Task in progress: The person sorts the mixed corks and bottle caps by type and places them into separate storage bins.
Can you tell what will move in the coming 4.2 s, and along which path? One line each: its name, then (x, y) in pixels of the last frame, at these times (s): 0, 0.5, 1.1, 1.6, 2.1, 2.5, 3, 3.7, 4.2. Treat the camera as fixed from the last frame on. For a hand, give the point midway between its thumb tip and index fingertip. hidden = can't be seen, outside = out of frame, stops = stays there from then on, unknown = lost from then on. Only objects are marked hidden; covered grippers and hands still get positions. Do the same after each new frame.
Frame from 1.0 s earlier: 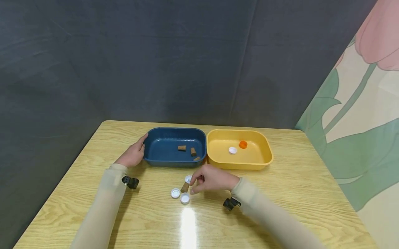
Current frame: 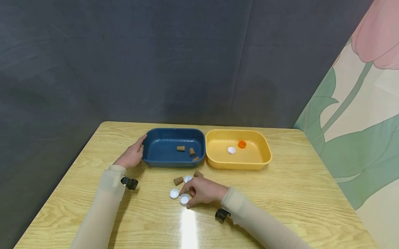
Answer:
white bottle cap: (185, 199) (187, 199) (196, 190) (209, 174) (222, 159) (228, 146) (231, 138) (234, 142) (233, 143)
right hand: (188, 203) (190, 204) (200, 195) (212, 179) (225, 163) (231, 149) (235, 140) (238, 142) (238, 141)

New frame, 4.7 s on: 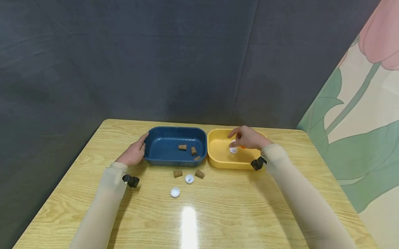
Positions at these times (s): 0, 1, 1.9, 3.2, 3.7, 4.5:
brown cork: (199, 174) (199, 174) (200, 178) (197, 176) (198, 162) (193, 140)
right hand: (233, 142) (206, 178) (204, 179) (201, 178) (203, 165) (197, 143)

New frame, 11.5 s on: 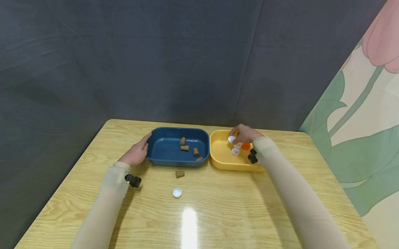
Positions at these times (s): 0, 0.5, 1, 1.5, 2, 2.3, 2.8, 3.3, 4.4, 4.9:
white bottle cap: (177, 193) (177, 193) (177, 193) (177, 193) (177, 193) (177, 193) (177, 193) (178, 192) (181, 193) (191, 185)
right hand: (235, 140) (235, 143) (232, 141) (220, 143) (205, 170) (197, 185) (184, 196) (181, 196) (183, 196) (194, 188)

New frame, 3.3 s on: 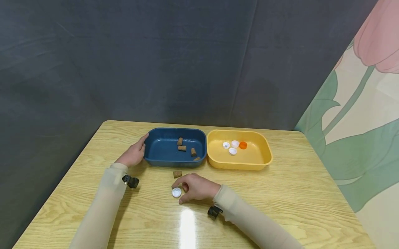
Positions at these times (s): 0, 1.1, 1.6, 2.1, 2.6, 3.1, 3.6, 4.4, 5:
white bottle cap: (176, 192) (179, 192) (189, 185) (207, 166) (219, 150) (221, 140) (220, 140) (219, 144) (219, 146)
right hand: (179, 196) (181, 196) (192, 187) (210, 169) (223, 153) (225, 142) (224, 142) (224, 143) (215, 142)

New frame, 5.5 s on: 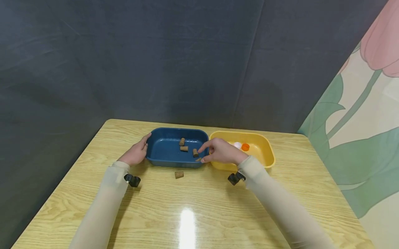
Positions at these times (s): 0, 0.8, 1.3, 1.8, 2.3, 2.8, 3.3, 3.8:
brown cork: (179, 174) (179, 174) (179, 179) (179, 181) (179, 181) (183, 164) (190, 146) (188, 141)
right hand: (203, 159) (183, 177) (181, 181) (181, 183) (182, 182) (187, 167) (193, 147) (192, 143)

